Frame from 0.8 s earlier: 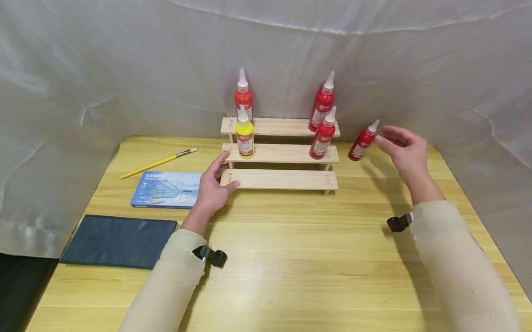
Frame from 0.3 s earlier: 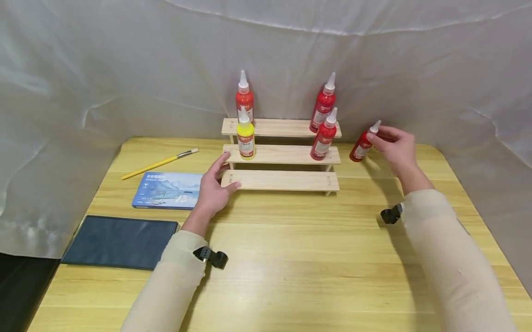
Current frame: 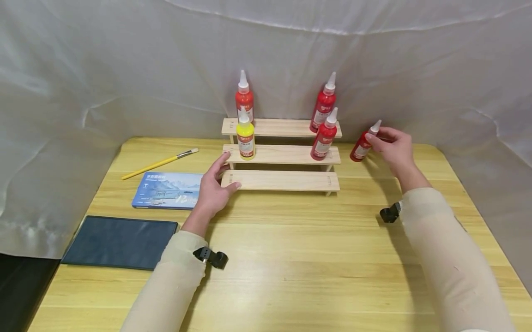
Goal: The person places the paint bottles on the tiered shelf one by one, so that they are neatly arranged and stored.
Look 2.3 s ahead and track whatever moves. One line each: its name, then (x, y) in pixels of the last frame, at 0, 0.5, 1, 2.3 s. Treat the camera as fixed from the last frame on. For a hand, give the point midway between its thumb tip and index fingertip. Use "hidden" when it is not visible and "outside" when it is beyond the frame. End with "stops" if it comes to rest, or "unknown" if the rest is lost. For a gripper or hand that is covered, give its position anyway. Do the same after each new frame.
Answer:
red paint bottle with white nozzle: (364, 144) (364, 145) (369, 149) (319, 168)
right hand: (370, 132) (372, 132) (377, 137) (326, 155)

